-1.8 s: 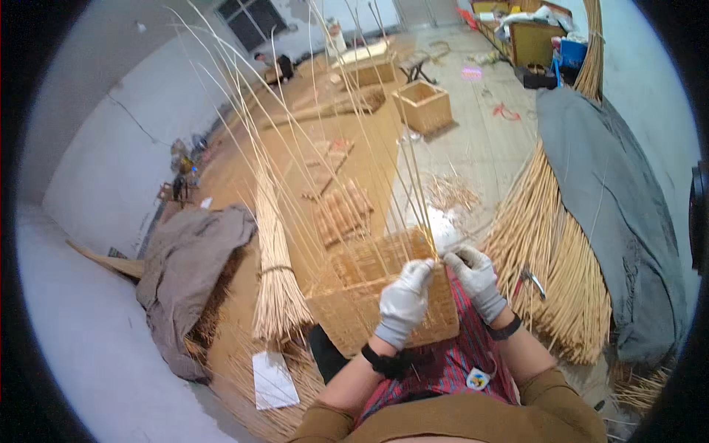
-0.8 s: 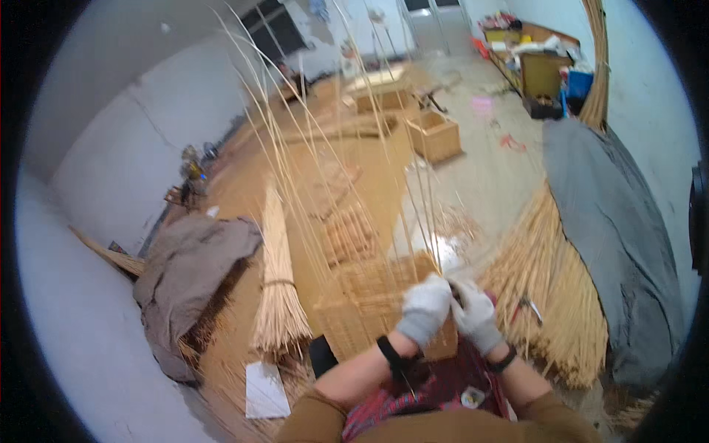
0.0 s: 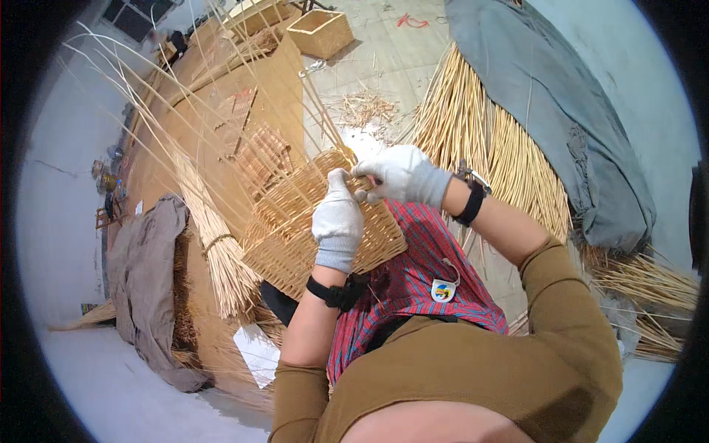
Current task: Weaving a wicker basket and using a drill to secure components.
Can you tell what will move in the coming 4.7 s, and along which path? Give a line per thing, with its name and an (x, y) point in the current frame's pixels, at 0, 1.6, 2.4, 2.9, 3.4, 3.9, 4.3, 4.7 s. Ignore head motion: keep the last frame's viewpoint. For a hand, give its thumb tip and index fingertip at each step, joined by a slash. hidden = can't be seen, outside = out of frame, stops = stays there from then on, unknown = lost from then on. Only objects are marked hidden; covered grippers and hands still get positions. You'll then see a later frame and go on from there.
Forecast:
blue and white tape measure: (442, 290) (427, 240) (423, 273) (394, 266) (396, 267) (424, 283) (449, 297) (449, 297)
left hand: (350, 192)/(345, 179) (391, 226)/(385, 212) (294, 261)/(305, 260) (338, 271)/(321, 239) (342, 272)/(324, 238) (353, 285)/(335, 252) (338, 262)/(327, 252) (331, 259)/(325, 256)
right hand: (370, 199)/(359, 173) (424, 258)/(408, 238) (397, 265)/(406, 269) (376, 245)/(378, 257) (381, 246)/(382, 259) (416, 302)/(411, 288) (448, 190)/(469, 168) (454, 190)/(473, 177)

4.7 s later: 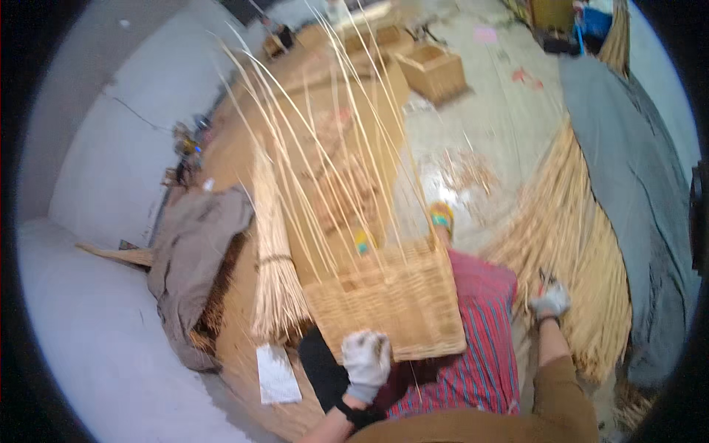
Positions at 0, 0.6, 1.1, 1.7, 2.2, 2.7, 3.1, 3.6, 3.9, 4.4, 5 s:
unfinished wicker basket: (385, 301) (385, 310) (393, 308) (390, 306) (387, 306) (392, 301) (381, 316) (394, 331) (373, 317) (361, 334) (358, 339)
blue and white tape measure: (484, 415) (484, 415) (484, 415) (484, 415) (484, 415) (484, 415) (484, 415) (484, 415) (484, 415) (484, 415) (458, 405)
red-handled pruning shears: (545, 282) (549, 289) (444, 281) (434, 265) (534, 284) (546, 284) stops
left hand: (387, 343)/(382, 338) (395, 292)/(388, 280) (388, 280)/(385, 279) (383, 277)/(381, 274) (388, 289)/(381, 277) (400, 279)/(386, 282) (370, 322)/(355, 328) (311, 349)/(328, 316) (320, 324)/(315, 298) (314, 313)/(306, 297) (319, 354)/(316, 342)
right hand: (532, 292)/(555, 282) (542, 303)/(553, 290) (471, 283)/(469, 251) (465, 258)/(453, 237) (525, 297)/(542, 289) (519, 272)/(531, 255) (526, 282)/(529, 271) (481, 327)/(494, 307) (436, 326)/(459, 297) (333, 323)/(325, 282) (475, 432)/(452, 419)

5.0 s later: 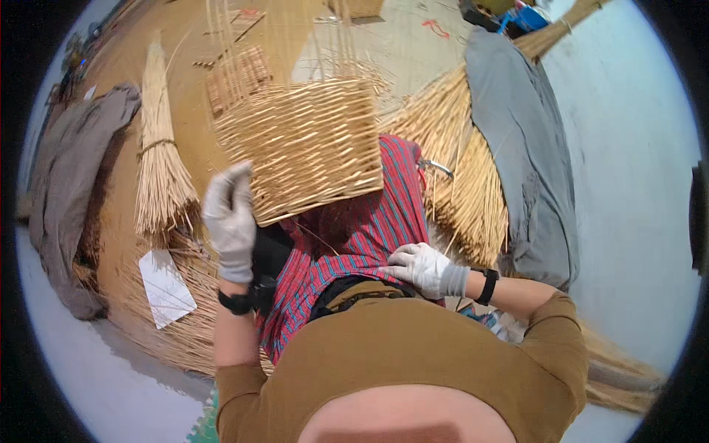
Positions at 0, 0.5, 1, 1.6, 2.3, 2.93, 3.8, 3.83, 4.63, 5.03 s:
unfinished wicker basket: (301, 150) (302, 147) (302, 147) (301, 144) (299, 145) (296, 145) (307, 149) (309, 152) (304, 157) (300, 112)
blue and white tape measure: (388, 251) (364, 236) (365, 239) (338, 255) (340, 254) (404, 215) (411, 205) (409, 206) (437, 176) hidden
left hand: (250, 179)/(247, 165) (357, 235)/(362, 228) (241, 174)/(245, 180) (231, 122)/(218, 106) (236, 134)/(225, 111) (228, 134)/(218, 112) (263, 241)/(240, 223) (264, 242)/(241, 224) (207, 201)/(185, 173) (238, 105)/(237, 81)
right hand: (410, 282)/(384, 269) (369, 245)/(351, 208) (355, 251)/(350, 214) (322, 229)/(322, 243) (329, 226)/(325, 238) (414, 179)/(396, 186) (421, 171)/(403, 176) (417, 172)/(399, 179) (440, 150)/(425, 146) (422, 187)/(424, 187)

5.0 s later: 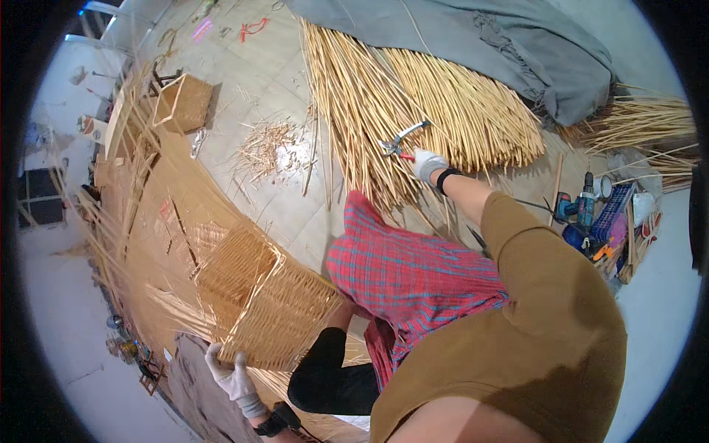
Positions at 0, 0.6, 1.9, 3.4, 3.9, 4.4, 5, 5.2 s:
unfinished wicker basket: (266, 297) (275, 229) (382, 144) (357, 110) (358, 108) (359, 110) (364, 94) (364, 94)
red-handled pruning shears: (400, 143) (459, 204) (505, 241) stops
blue spray bottle with orange pump: (583, 238) (583, 238) (583, 238) (548, 219) (546, 171) (536, 186) (527, 237) (531, 267)
left hand: (240, 354)/(219, 346) (221, 278)/(209, 260) (355, 193)/(331, 138) (411, 198)/(389, 151) (406, 204)/(391, 157) (399, 202)/(390, 157) (515, 225)/(511, 204) (579, 255)/(559, 246)
right hand: (415, 164)/(417, 159) (471, 231)/(474, 231) (526, 266)/(532, 264) (615, 184)/(579, 205) (612, 140)/(583, 150) (584, 135)/(555, 161) (512, 252)/(517, 235) (506, 283)/(512, 260)

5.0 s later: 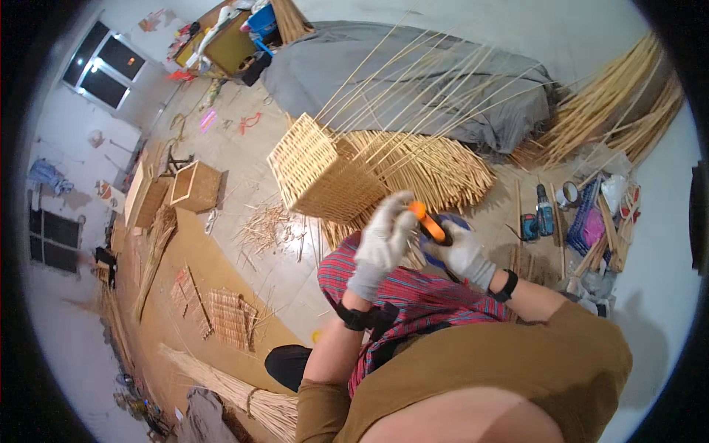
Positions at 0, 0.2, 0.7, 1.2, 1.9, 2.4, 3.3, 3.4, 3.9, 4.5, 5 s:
unfinished wicker basket: (323, 172) (323, 172) (323, 172) (323, 172) (323, 172) (323, 172) (324, 185) (327, 189) (352, 209) stops
blue spray bottle with orange pump: (440, 235) (443, 253) (436, 249) (409, 242) (427, 226) (422, 244) (429, 235) (430, 233) (492, 174) (476, 177) (477, 195)
left hand: (407, 220)/(405, 209) (450, 223)/(440, 224) (431, 219)/(419, 223) (441, 278)/(432, 274) (334, 258)/(332, 249) (325, 217)/(327, 213) (286, 178)/(288, 163) (283, 181)/(285, 166) (301, 203)/(300, 189) (292, 205)/(296, 191) (290, 210)/(297, 194)
right hand: (426, 246)/(434, 236) (430, 271)/(435, 256) (407, 279)/(413, 263) (411, 285)/(409, 272) (435, 200)/(428, 226) (428, 211)/(423, 235) (457, 195)/(441, 221) (464, 193)/(447, 219) (526, 158)/(505, 178) (523, 160)/(502, 173) (507, 173)/(491, 195)

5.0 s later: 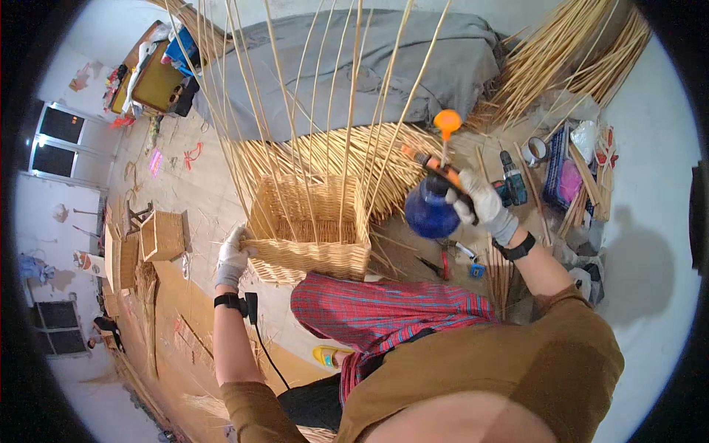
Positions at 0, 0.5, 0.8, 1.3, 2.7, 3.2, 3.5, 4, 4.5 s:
unfinished wicker basket: (308, 229) (310, 230) (314, 231) (316, 234) (275, 331) (267, 329) (274, 332) stops
blue spray bottle with orange pump: (434, 199) (445, 162) (447, 212) (454, 221) (467, 207) (470, 227) (472, 224) (469, 257) (504, 240)
left hand: (249, 252)/(250, 235) (252, 249)/(252, 232) (255, 246)/(254, 231) (265, 261)/(259, 242) (291, 341)/(284, 344) (303, 316)/(301, 307) (315, 352)/(320, 326) (357, 340)/(365, 324) (353, 341)/(361, 324)
right hand: (465, 169)/(451, 196) (503, 147)/(469, 160) (464, 180)/(452, 207) (467, 181)/(456, 200) (470, 160)/(466, 182) (465, 170)/(462, 192) (478, 176)/(472, 196) (468, 212)/(469, 225) (519, 218)/(517, 226)

